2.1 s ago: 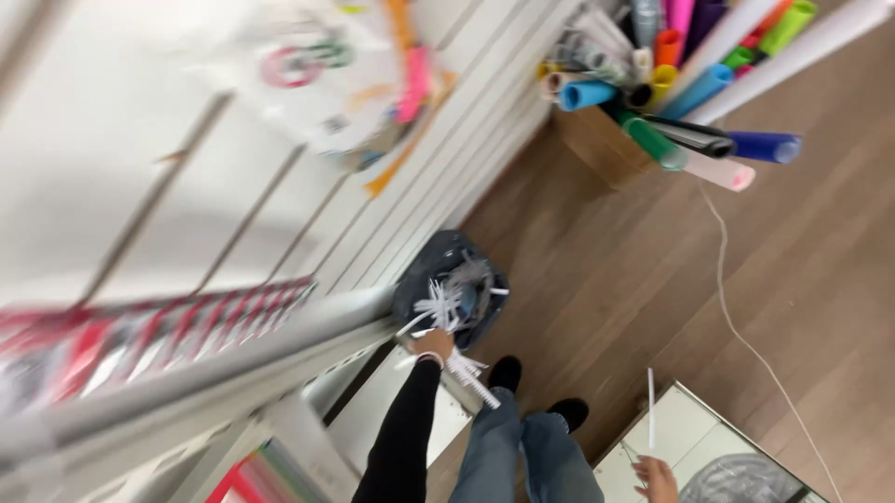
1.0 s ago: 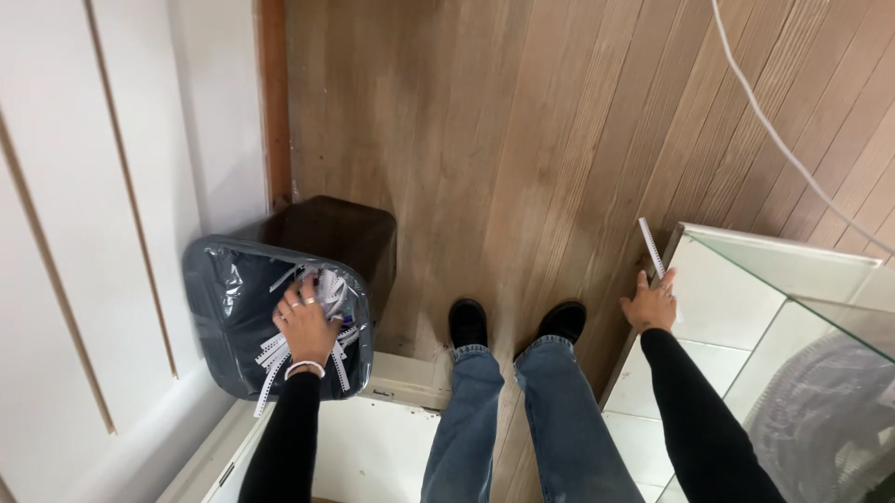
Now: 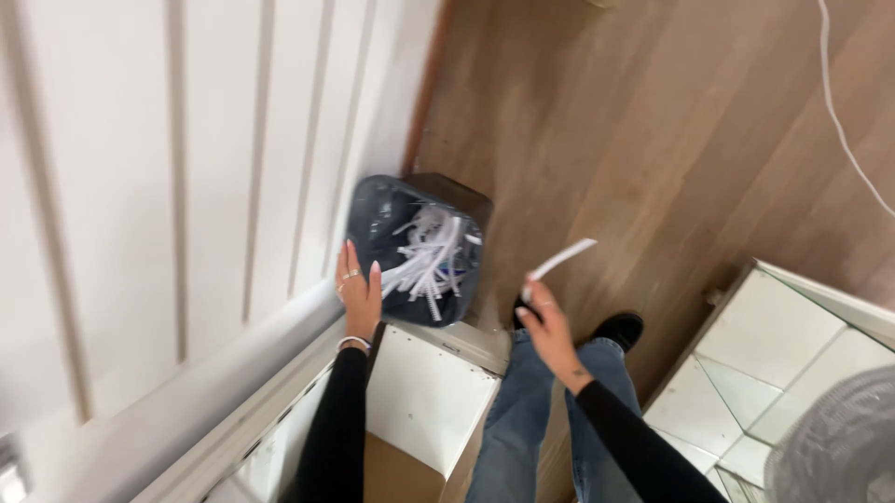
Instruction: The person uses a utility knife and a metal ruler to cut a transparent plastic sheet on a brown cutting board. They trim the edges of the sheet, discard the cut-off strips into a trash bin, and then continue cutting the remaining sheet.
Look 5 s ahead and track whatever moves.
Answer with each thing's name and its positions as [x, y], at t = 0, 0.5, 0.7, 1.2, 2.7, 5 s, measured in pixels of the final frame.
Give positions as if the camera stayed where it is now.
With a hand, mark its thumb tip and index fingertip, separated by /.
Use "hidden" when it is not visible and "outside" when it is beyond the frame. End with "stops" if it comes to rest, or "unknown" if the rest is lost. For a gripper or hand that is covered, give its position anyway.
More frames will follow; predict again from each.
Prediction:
left hand: [380, 267]/[353, 242] [395, 363]/[374, 339] [448, 420]/[439, 395] [553, 474]/[581, 475] unknown
right hand: [521, 307]/[530, 278] [450, 322]/[462, 288] [529, 393]/[531, 366] outside unknown

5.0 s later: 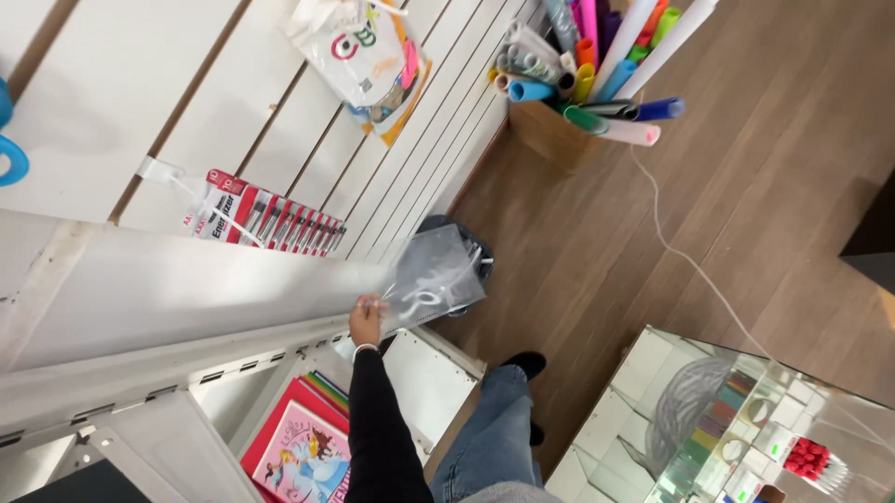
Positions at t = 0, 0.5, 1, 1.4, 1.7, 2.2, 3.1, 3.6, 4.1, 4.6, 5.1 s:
transparent plastic sheet: [434, 277] [428, 262] [563, 189] outside outside outside outside outside outside outside outside
left hand: [378, 294]/[380, 289] [398, 283]/[406, 267] [481, 224]/[482, 207] [770, 238]/[801, 222] outside outside outside outside outside outside outside

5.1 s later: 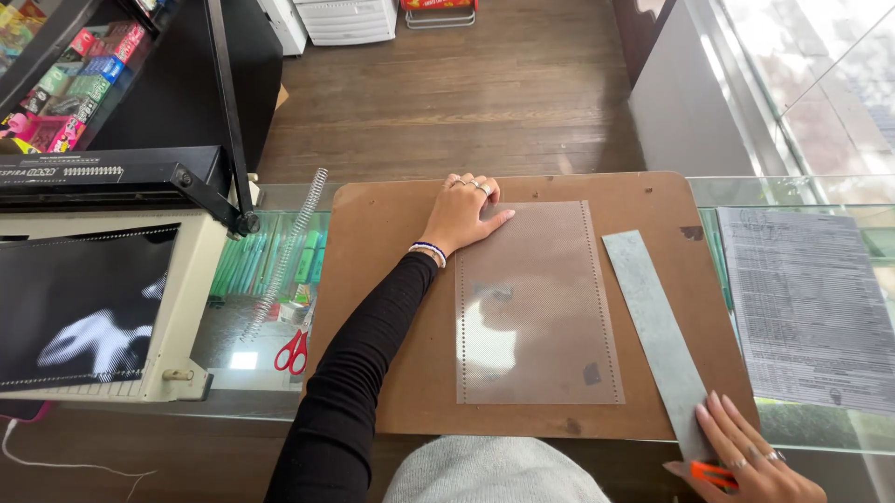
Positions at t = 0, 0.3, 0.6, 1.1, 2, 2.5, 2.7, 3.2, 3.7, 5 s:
transparent plastic sheet: [534, 300] [539, 304] [564, 299] [543, 290] [546, 283] stops
metal ruler: [660, 340] [691, 341] [653, 265] [590, 274] [589, 280] [592, 280] [595, 282] stops
orange utility knife: [715, 476] [690, 449] [667, 424] [622, 401] [660, 427] [659, 424] [658, 424] [645, 449] [650, 452] [637, 463]
left hand: [514, 212]/[490, 206] [522, 211]/[506, 206] [539, 206]/[521, 202] [535, 200]/[513, 196] [596, 287]/[589, 205] [601, 278]/[590, 198] [602, 280]/[592, 195] [602, 282]/[594, 197] [597, 283]/[595, 199] [595, 299]/[592, 198]
right hand: [675, 474]/[703, 410] [726, 487]/[754, 433] [674, 360]/[666, 360] [609, 366]/[599, 349] [638, 395]/[638, 375] [636, 392]/[639, 375] [637, 393]/[640, 374] [627, 413]/[626, 392] [632, 418]/[629, 394] [622, 428]/[616, 402]

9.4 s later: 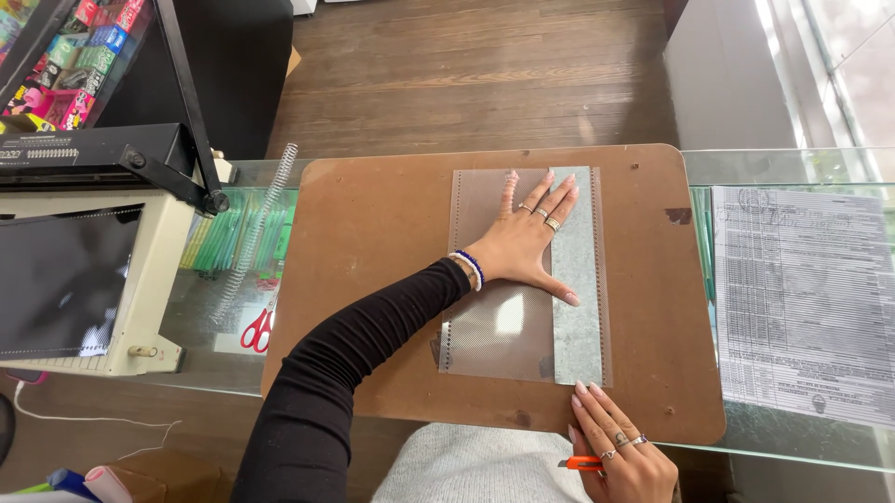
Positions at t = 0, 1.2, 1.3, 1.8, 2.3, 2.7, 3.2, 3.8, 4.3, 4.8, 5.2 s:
orange utility knife: [586, 462] [586, 464] [587, 464] [602, 473] [628, 442] [636, 439] [633, 437] [689, 377] [630, 193] [615, 187] [615, 181]
left hand: [575, 305]/[576, 190] [565, 319]/[573, 195] [564, 319]/[574, 195] [563, 318]/[575, 194] [565, 318]/[578, 196] [566, 318]/[578, 196] [567, 318]/[577, 196] [566, 321]/[579, 196] [576, 327]/[580, 205] stops
right hand: [575, 421]/[572, 397] [574, 429]/[570, 397] [575, 429]/[569, 396] [584, 431]/[580, 403] [607, 416]/[605, 375] [610, 411]/[610, 374] [609, 412]/[607, 373] [651, 361]/[668, 365] [624, 208]/[623, 192] [630, 196]/[637, 184] [619, 200]/[626, 188]

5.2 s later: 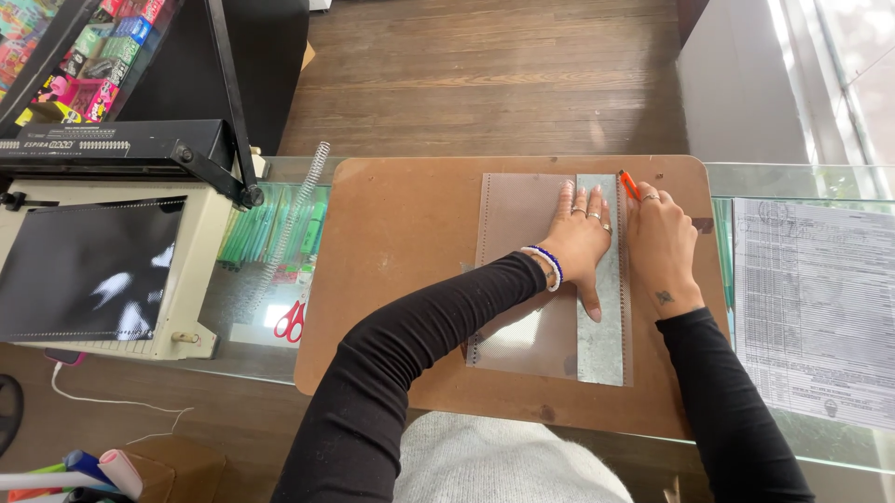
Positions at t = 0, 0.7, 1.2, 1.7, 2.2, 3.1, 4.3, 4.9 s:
metal ruler: [600, 277] [598, 279] [597, 278] [593, 277] [594, 275] [601, 272] [586, 273] [593, 319]
orange utility knife: [631, 186] [621, 190] [619, 203] [618, 253] [619, 325] [625, 405] [669, 407] [605, 437]
narrow perforated transparent plastic strip: hidden hidden hidden hidden hidden [643, 276] [685, 312] [685, 312]
left hand: [596, 326]/[603, 206] [592, 327]/[602, 207] [590, 327]/[603, 206] [588, 324]/[602, 208] [588, 325]/[604, 208] [595, 322]/[607, 198] [507, 270]/[497, 181] [509, 253]/[480, 172]
right hand: [635, 204]/[641, 193] [628, 211]/[629, 201] [626, 228]/[629, 210] [625, 287]/[628, 260] [621, 365]/[632, 330] [629, 450]/[641, 414] [678, 434]/[675, 403] [586, 438]/[618, 390]

